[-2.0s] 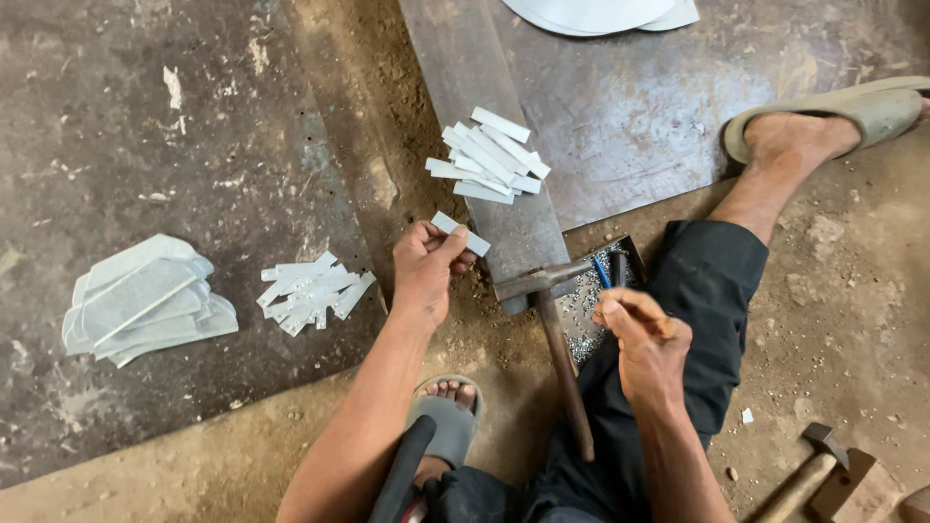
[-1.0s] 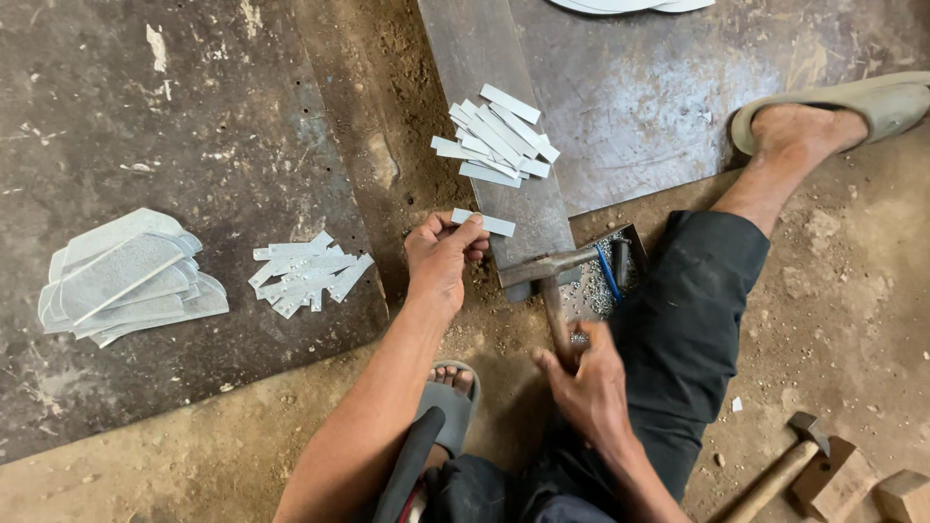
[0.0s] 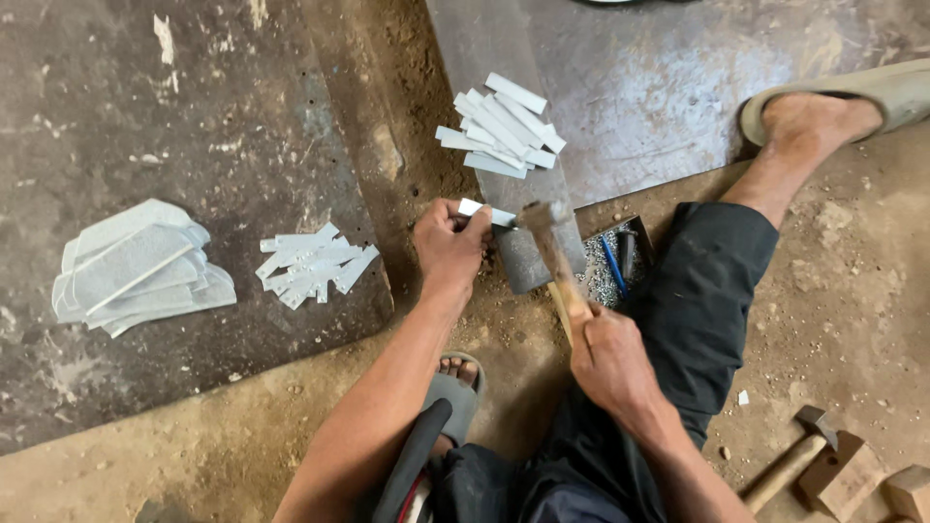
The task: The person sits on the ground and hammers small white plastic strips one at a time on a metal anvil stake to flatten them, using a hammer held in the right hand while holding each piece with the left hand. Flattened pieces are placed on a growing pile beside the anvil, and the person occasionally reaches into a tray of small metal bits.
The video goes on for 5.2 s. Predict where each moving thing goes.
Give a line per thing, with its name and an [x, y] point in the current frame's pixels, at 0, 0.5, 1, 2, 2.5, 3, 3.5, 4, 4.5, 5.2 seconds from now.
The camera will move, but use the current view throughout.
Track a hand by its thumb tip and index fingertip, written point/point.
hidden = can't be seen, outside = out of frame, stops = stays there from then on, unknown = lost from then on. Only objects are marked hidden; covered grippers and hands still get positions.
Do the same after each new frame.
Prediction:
wooden-handled metalworking hammer: [564, 276] [580, 285] [567, 272] [550, 328] [550, 328] [550, 328] [550, 328] [550, 328] [550, 328] [578, 280]
small white rectangular strip: [516, 93] [516, 93] [516, 93] [516, 93] [501, 131] [488, 164] [478, 191] [480, 209] [486, 217] [490, 211]
left hand: [486, 209]/[474, 213] [485, 206]/[473, 215] [484, 207]/[470, 217] [503, 123]/[511, 99] [522, 115]/[531, 112] [471, 188]/[463, 190] [469, 187]/[457, 186] [471, 203]/[456, 209] [474, 212]/[459, 219] [484, 206]/[471, 211]
right hand: [571, 316]/[579, 342] [604, 302]/[573, 341] [571, 309]/[572, 342] [569, 321]/[567, 320] [567, 320]/[569, 316] [564, 296]/[563, 282] [602, 278]/[607, 275] [534, 242]/[533, 233] [556, 269]/[574, 263] [589, 315]/[581, 348]

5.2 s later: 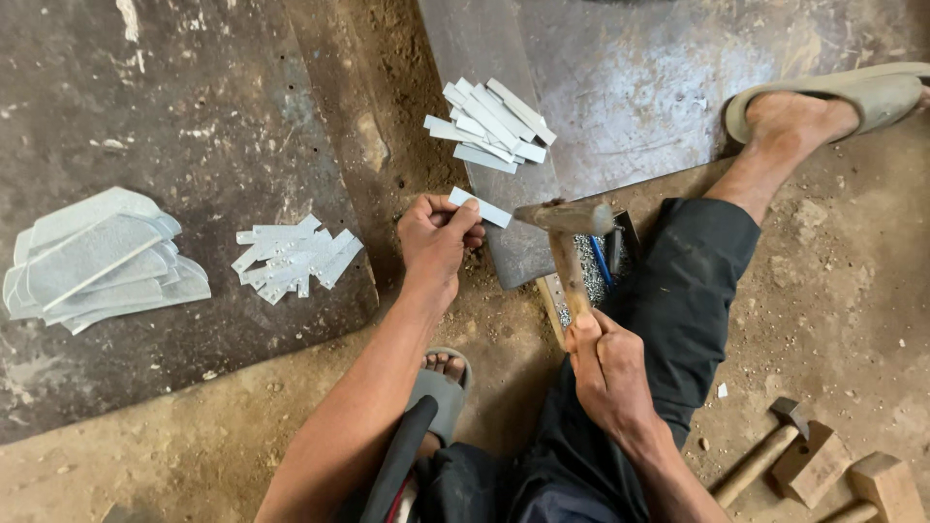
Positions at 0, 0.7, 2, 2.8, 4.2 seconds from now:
wooden-handled metalworking hammer: [571, 279] [561, 277] [548, 331] stops
small white rectangular strip: [480, 206] [478, 206] hidden hidden [306, 235]
small white rectangular strip: [514, 103] [514, 103] [514, 103] hidden [466, 198]
left hand: [474, 201]/[460, 206] [473, 201]/[458, 208] [332, 230]/[327, 206] [519, 142]/[539, 147] [452, 194]/[443, 197]
right hand: [580, 313]/[571, 347] [563, 312]/[566, 335] [568, 302]/[566, 294] [563, 324]/[561, 326] [530, 219]/[536, 218]

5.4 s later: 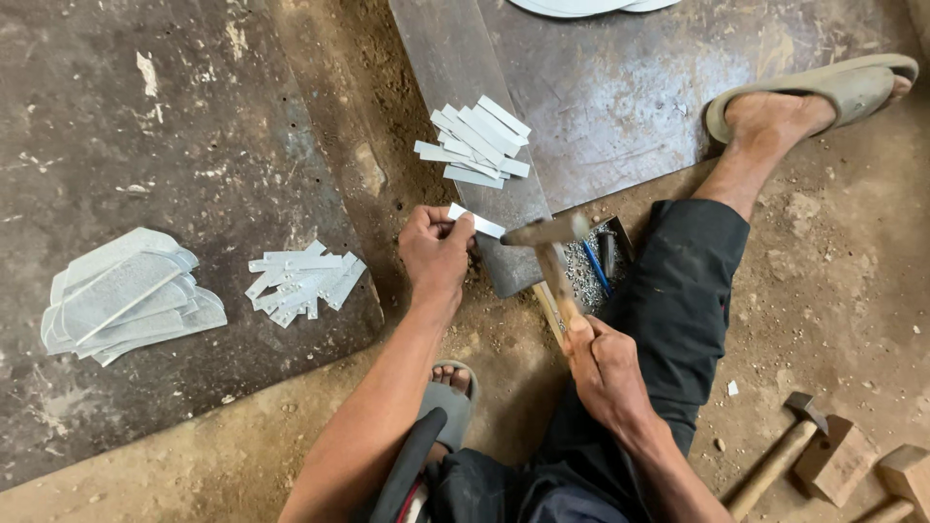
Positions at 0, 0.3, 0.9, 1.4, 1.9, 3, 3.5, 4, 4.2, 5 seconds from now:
wooden-handled metalworking hammer: [559, 288] [547, 274] [541, 275] [672, 345] [549, 320] [541, 338] [541, 338] [545, 332] [547, 330] [552, 320]
small white rectangular strip: [477, 221] [473, 221] [472, 220] [475, 225] [447, 224] hidden hidden hidden hidden hidden
small white rectangular strip: [504, 116] [504, 116] [504, 116] [504, 116] [504, 116] hidden [450, 223] [431, 235] [435, 234] [471, 224]
left hand: [469, 216]/[458, 219] [468, 219]/[455, 222] [466, 219]/[455, 226] [466, 221]/[452, 228] [438, 222]/[425, 220] [512, 141]/[516, 140] [444, 214]/[435, 212] [431, 203]/[431, 208] [452, 202]/[462, 210] [464, 219]/[452, 225]
right hand: [572, 327]/[568, 356] [565, 315]/[569, 335] [559, 322]/[569, 335] [608, 338]/[575, 346] [561, 336]/[550, 356] [559, 320]/[558, 322] [583, 297]/[584, 297] [491, 268]/[493, 261] [487, 252]/[492, 246] [551, 356]/[566, 370]

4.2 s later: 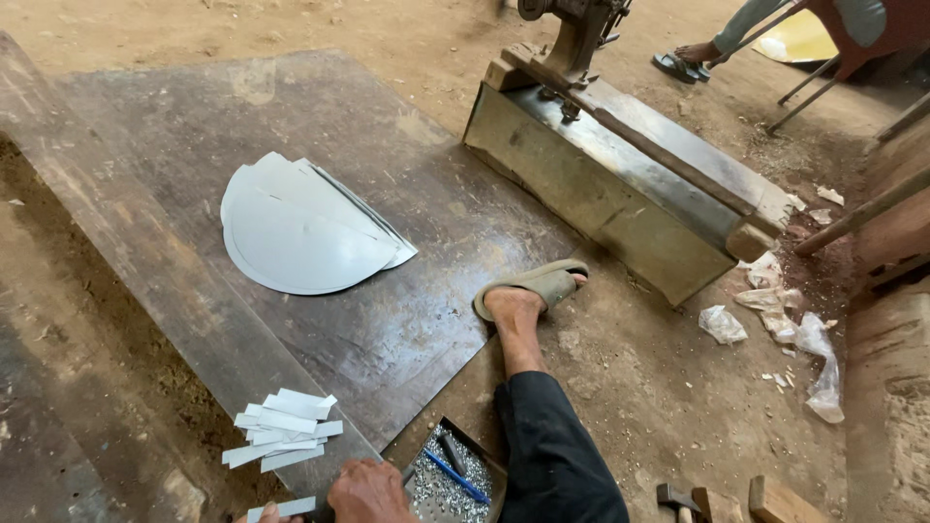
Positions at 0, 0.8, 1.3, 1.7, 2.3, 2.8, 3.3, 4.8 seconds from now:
wooden-handled metalworking hammer: outside outside [403, 509] [396, 510] [397, 502] [428, 514] [409, 506] outside
small white rectangular strip: [282, 510] [314, 481] [318, 481] [319, 482] [321, 481] [323, 480] [323, 480] hidden
left hand: [290, 468]/[305, 469] [302, 482]/[292, 493] [308, 481]/[296, 489] [311, 483]/[297, 493] [309, 480]/[296, 496] [312, 479]/[298, 498] [311, 482]/[296, 501] [308, 415]/[313, 400]
right hand: [337, 502]/[340, 493] outside outside outside outside outside outside outside

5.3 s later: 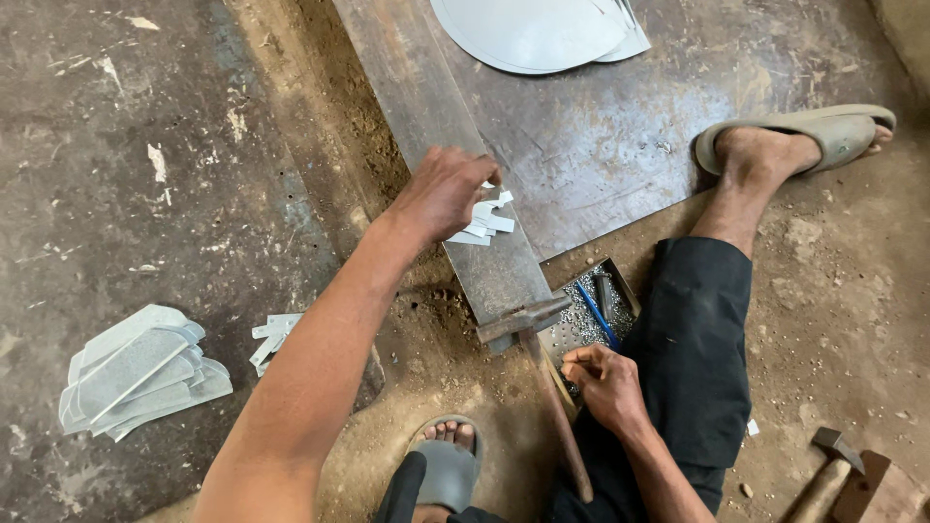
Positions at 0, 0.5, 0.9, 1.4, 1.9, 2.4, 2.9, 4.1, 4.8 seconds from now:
wooden-handled metalworking hammer: [549, 389] [549, 389] [549, 389] [554, 362] [539, 329] [565, 344] [560, 333] [543, 380] [543, 380]
small white rectangular strip: hidden [452, 263] [459, 271] [467, 271] [465, 270] [467, 272] [467, 273] hidden [337, 305]
left hand: [486, 194]/[493, 181] [444, 255]/[436, 257] [446, 268]/[436, 273] [457, 268]/[448, 274] [458, 267]/[446, 274] [459, 270]/[448, 276] [455, 269]/[444, 275] [490, 199]/[489, 189] [443, 265]/[433, 269]
right hand: [571, 366]/[570, 357] [527, 313]/[528, 305] [503, 289]/[508, 278] [555, 402]/[563, 414] [564, 367]/[574, 395] [593, 366]/[568, 418] [571, 362]/[578, 404] [569, 382]/[570, 379] [568, 322]/[568, 317]

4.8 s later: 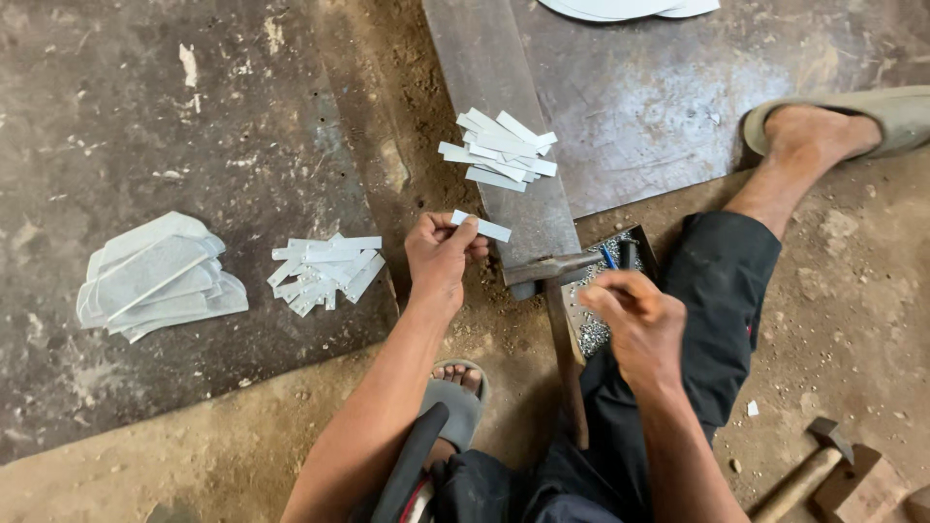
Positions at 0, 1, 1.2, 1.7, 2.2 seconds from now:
wooden-handled metalworking hammer: [562, 337] [577, 327] [586, 294] [580, 295] [578, 281]
left hand: [470, 218]/[459, 222] [487, 220]/[474, 224] stops
right hand: [592, 291]/[593, 285] [571, 364]/[576, 383] [593, 338]/[585, 375] [581, 329]/[583, 343] [590, 324]/[592, 353]

